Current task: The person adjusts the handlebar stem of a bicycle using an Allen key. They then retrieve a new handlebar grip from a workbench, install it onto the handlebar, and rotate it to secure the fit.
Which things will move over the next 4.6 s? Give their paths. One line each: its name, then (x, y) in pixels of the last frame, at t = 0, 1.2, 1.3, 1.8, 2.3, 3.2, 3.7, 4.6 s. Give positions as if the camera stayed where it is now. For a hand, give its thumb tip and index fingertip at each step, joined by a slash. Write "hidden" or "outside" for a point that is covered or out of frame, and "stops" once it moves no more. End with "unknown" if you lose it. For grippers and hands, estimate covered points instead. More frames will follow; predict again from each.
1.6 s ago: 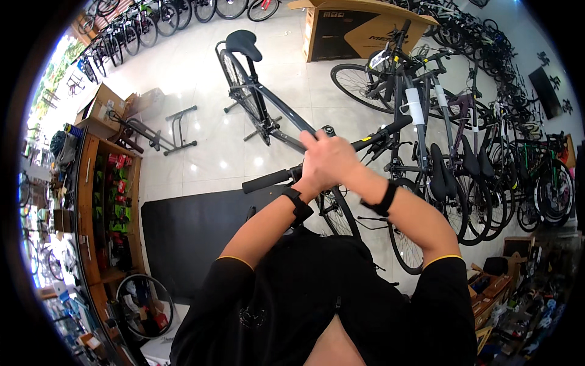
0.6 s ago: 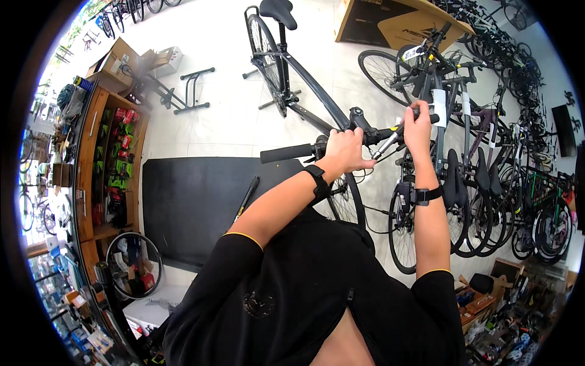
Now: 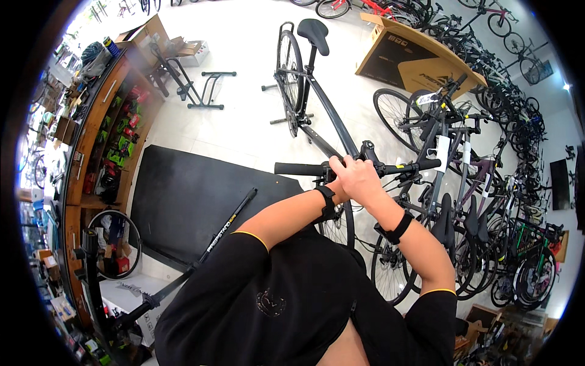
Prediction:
black and silver torque wrench: hidden (395, 165) (396, 167) (400, 168) (401, 169) (400, 162) (407, 164) (385, 175)
left hand: (375, 190)/(368, 172) (379, 194)/(364, 168) (379, 195)/(363, 170) (379, 194)/(363, 170) (378, 194)/(363, 170) (386, 189)/(361, 169) (384, 185)/(361, 170) (380, 189)/(361, 171)
right hand: (340, 168)/(340, 163) (402, 140)/(405, 139) (407, 142)/(409, 141) (411, 144)/(415, 144) (414, 146)/(417, 144) (411, 137)/(416, 132) (423, 142)/(427, 141) (387, 152)/(391, 136)

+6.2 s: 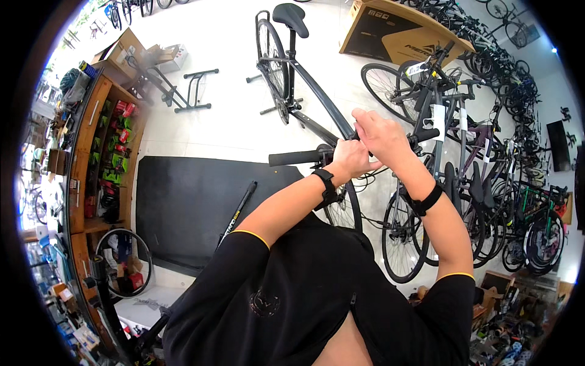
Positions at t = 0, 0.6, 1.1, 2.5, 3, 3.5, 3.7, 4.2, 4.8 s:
black and silver torque wrench: (364, 142) (404, 140) hidden (402, 136) (356, 150) (372, 142) (378, 139) (393, 131) (383, 145)
left hand: (383, 166)/(365, 149) (386, 164)/(361, 150) (375, 159)/(369, 146) (382, 162)/(357, 149) (373, 162)/(362, 144) (372, 153)/(371, 141) (377, 160)/(364, 144) (381, 160)/(356, 149) (384, 167)/(356, 149)
right hand: (357, 130)/(354, 120) (417, 115)/(425, 113) (349, 135)/(342, 123) (414, 113)/(421, 111) (325, 141)/(317, 130) (350, 127)/(345, 115) (360, 117)/(360, 107) (396, 101)/(402, 94) (375, 107)/(379, 98)

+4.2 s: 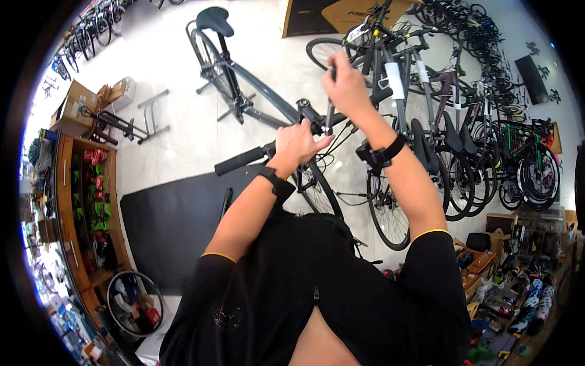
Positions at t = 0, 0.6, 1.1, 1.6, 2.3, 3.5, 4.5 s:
black and silver torque wrench: (331, 104) (323, 123) (353, 118) (352, 116) (356, 120) (326, 129) (331, 125)
left hand: (331, 137)/(303, 133) (336, 144)/(304, 133) (342, 152)/(321, 113) (341, 148)/(321, 114) (340, 148)/(323, 117) (332, 146)/(321, 119) (331, 149)/(317, 126)
right hand: (326, 72)/(330, 63) (304, 86)/(305, 76) (355, 87)/(361, 79) (355, 87)/(361, 80) (364, 93)/(370, 87) (317, 109)/(318, 98) (315, 100)/(317, 94)

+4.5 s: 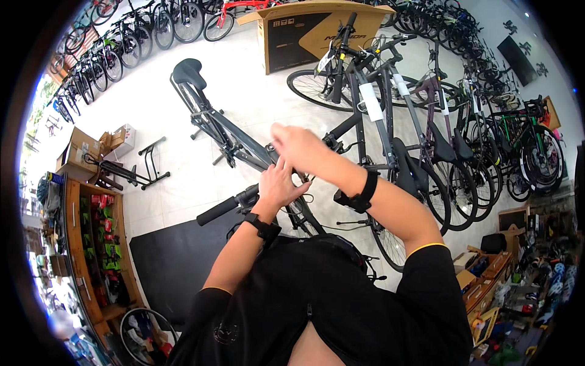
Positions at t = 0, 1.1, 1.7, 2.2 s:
black and silver torque wrench: (296, 166) (300, 163) (308, 159) hidden
right hand: (277, 144)/(279, 137) (286, 132)/(293, 132) (294, 128)/(299, 127) (265, 165)/(265, 160)

